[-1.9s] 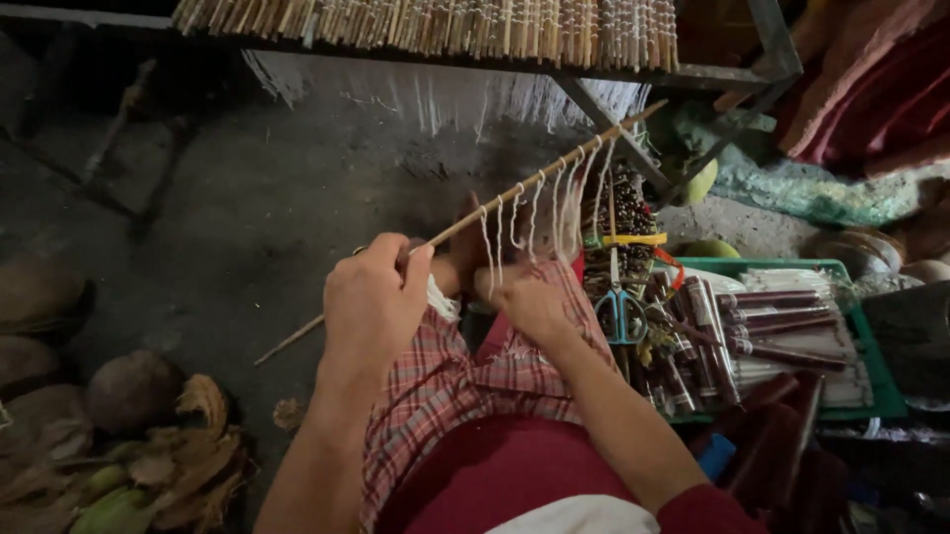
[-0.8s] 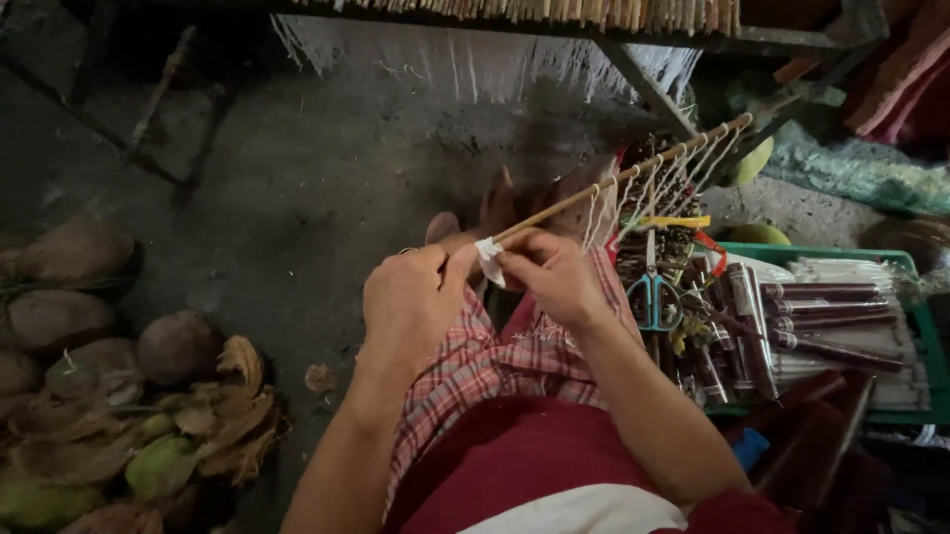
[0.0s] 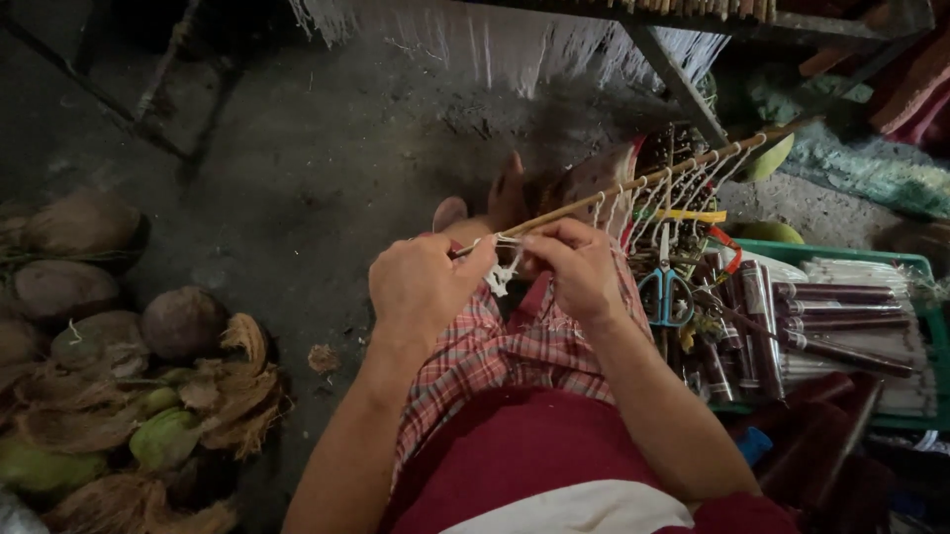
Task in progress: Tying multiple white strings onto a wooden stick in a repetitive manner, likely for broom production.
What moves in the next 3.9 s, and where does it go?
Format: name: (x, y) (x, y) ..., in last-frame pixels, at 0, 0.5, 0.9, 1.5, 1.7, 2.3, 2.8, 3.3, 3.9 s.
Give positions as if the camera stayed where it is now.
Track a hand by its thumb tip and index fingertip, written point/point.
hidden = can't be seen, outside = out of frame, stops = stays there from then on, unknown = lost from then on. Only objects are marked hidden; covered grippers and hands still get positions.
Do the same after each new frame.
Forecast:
left hand: (500, 246)/(456, 270) (499, 246)/(458, 270) (494, 246)/(460, 271) (486, 246)/(455, 271) (484, 248)/(458, 272) (477, 246)/(459, 270) (486, 250)/(452, 273) stops
right hand: (523, 237)/(525, 236) (508, 251)/(505, 242) (501, 256)/(504, 247) (511, 248)/(511, 245) (519, 240)/(513, 248) (520, 242)/(521, 245) (535, 237)/(541, 256) (521, 246)/(523, 247) (531, 235)/(536, 245)

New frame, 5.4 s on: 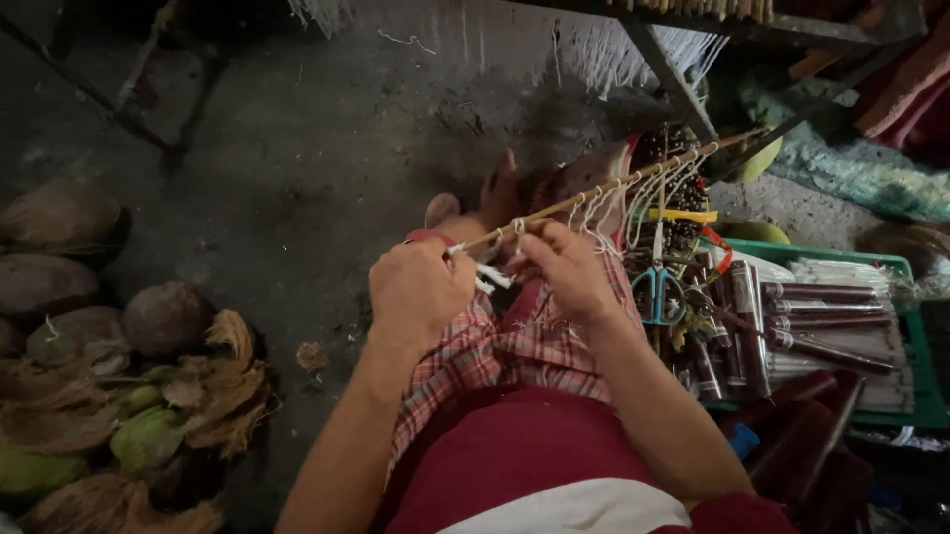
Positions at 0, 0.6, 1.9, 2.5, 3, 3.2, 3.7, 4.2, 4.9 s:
wooden stick with hanging white strings: (549, 211) (557, 206) (562, 198) (564, 201) (563, 202) (563, 201) (572, 206) (579, 209) (573, 136)
bundle of white strings: (487, 276) (477, 273) (480, 275) (481, 275) (481, 276) (481, 276) (482, 278) (492, 280) (464, 243)
left hand: (463, 255)/(441, 264) (476, 251)/(439, 260) (470, 247)/(437, 259) (476, 251)/(442, 262) (478, 251)/(442, 265) (477, 252)/(442, 267) (479, 252)/(447, 269) (490, 255)/(451, 272) (472, 188)/(425, 229)
right hand: (522, 235)/(523, 236) (536, 229)/(533, 238) (547, 231)/(537, 239) (547, 230)/(539, 232) (548, 226)/(541, 236) (565, 223)/(552, 231) (550, 223)/(545, 222) (588, 232)/(582, 245) (558, 253)/(561, 270)

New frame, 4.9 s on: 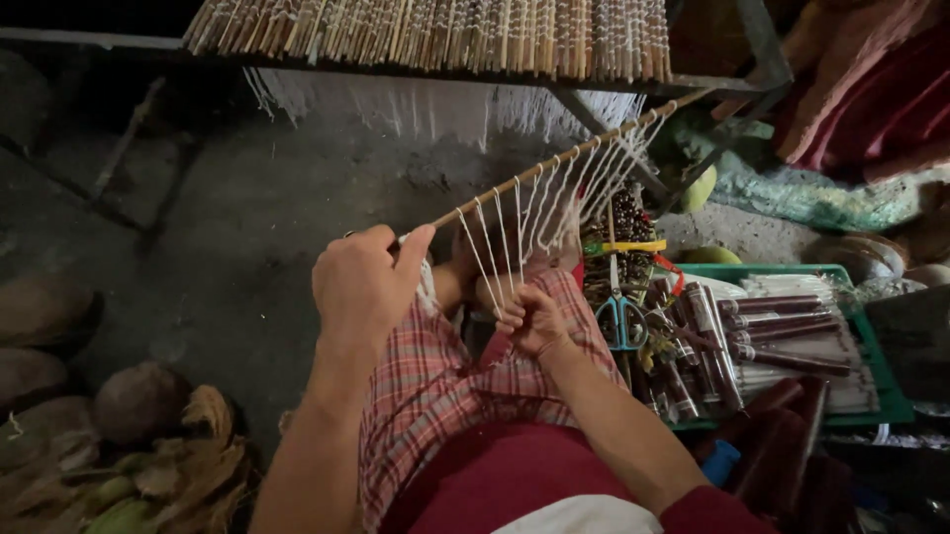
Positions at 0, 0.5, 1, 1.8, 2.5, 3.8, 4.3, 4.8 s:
wooden stick with hanging white strings: (512, 184) (529, 186) (542, 218) (540, 222) (544, 226) (542, 235) (540, 231) (541, 225)
bundle of white strings: (427, 285) (448, 290) (462, 297) (462, 301) (456, 309) (459, 307) (457, 305) (459, 321)
left hand: (430, 235)/(392, 276) (443, 246)/(417, 249) (445, 259)/(435, 262) (447, 273)/(431, 260) (447, 278)/(433, 262) (442, 286)/(436, 266) (440, 285)/(433, 264) (459, 281)/(427, 265)
right hand: (522, 289)/(527, 305) (487, 282)/(485, 284) (486, 239)/(487, 249) (459, 287)/(459, 287) (460, 284)/(465, 287) (464, 285)/(467, 286) (462, 292)/(469, 295) (470, 277)/(469, 289)

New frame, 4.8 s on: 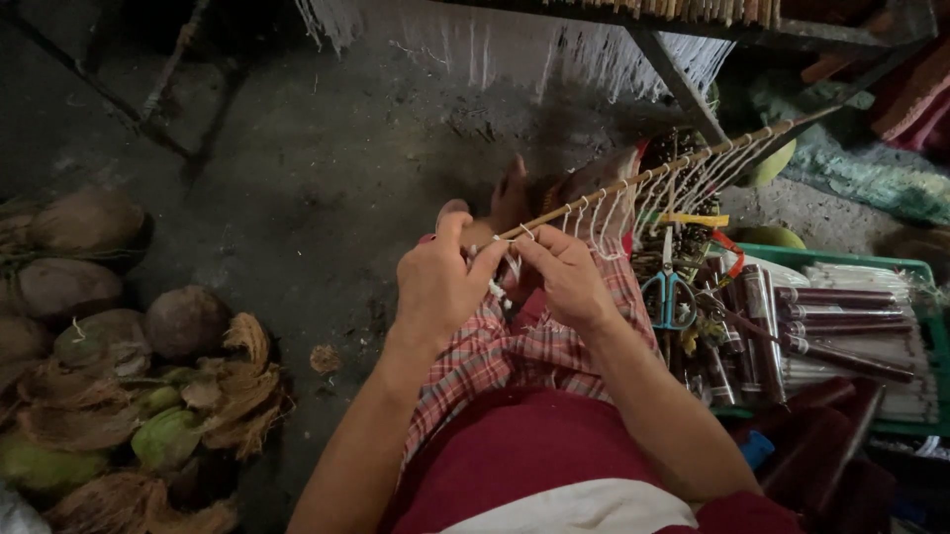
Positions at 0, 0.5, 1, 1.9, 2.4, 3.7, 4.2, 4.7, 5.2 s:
wooden stick with hanging white strings: (601, 193) (600, 188) (598, 189) (604, 185) (605, 185) (623, 132) (633, 142) (642, 154) (640, 165)
bundle of white strings: (499, 288) (491, 290) (497, 272) (494, 274) (499, 275) (459, 271) (465, 273) (471, 280) (470, 285)
left hand: (503, 246)/(470, 225) (493, 250)/(473, 226) (484, 247)/(473, 225) (486, 245)/(465, 219) (485, 244)/(464, 222) (475, 201)/(448, 178) (493, 211)/(450, 185) (481, 224)/(447, 205) (484, 233)/(451, 212)
right hand: (515, 242)/(512, 255) (494, 261)/(500, 256) (519, 241)/(518, 247) (531, 229)/(526, 243) (546, 223)/(545, 232) (521, 293)/(526, 292) (495, 297)/(479, 286) (554, 232)/(570, 182) (561, 228)/(572, 181)

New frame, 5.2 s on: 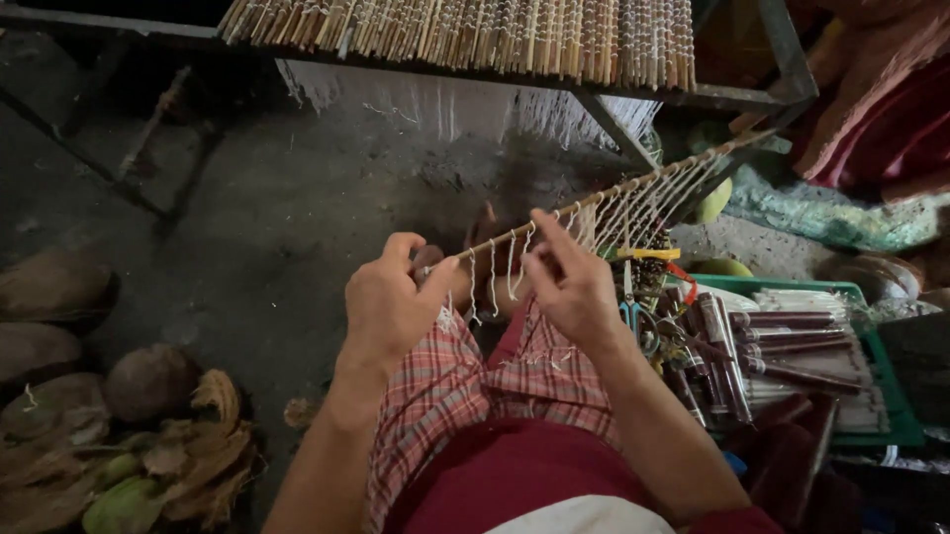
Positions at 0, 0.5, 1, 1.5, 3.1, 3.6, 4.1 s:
wooden stick with hanging white strings: (586, 202) (573, 178) (540, 189) (487, 223) hidden hidden hidden
bundle of white strings: (444, 314) (430, 303) (373, 312) (348, 301) (423, 261) stops
left hand: (455, 266)/(424, 250) (427, 252)/(396, 232) (356, 275)/(334, 246) (325, 257)/(305, 251) (425, 270)/(421, 280) stops
right hand: (524, 259)/(530, 218) (518, 326)/(512, 305) (691, 157)/(670, 132) (696, 211)/(652, 196) unknown

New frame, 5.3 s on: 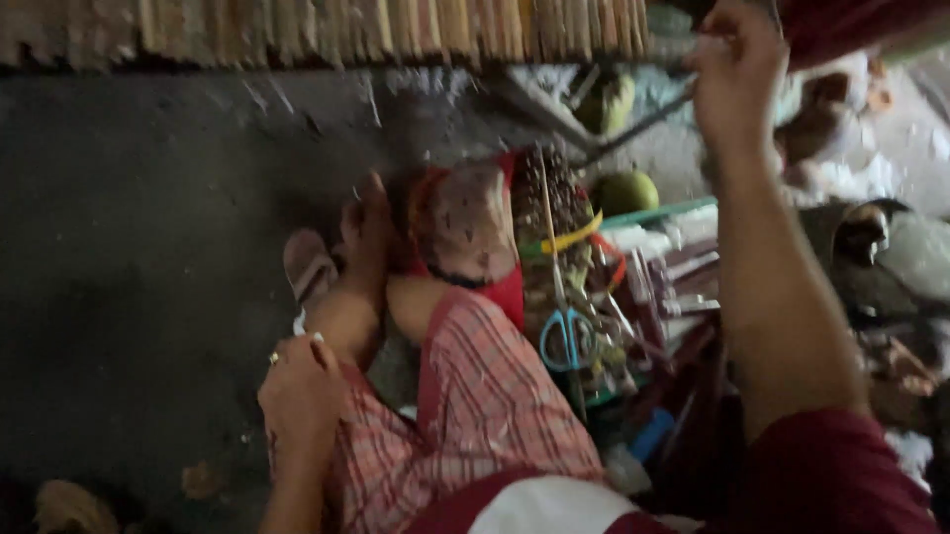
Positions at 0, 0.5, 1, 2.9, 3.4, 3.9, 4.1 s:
bundle of white strings: (301, 326) (323, 348) (427, 421) outside outside outside (371, 527)
bare brown wooden stick: hidden hidden hidden hidden hidden (572, 414) (545, 463)
left hand: (319, 343)/(310, 356) (343, 373)/(338, 385) (439, 461)/(436, 457) outside outside outside outside
right hand: (698, 65)/(697, 38) (589, 302)/(590, 291) (532, 292)/(527, 286) unknown

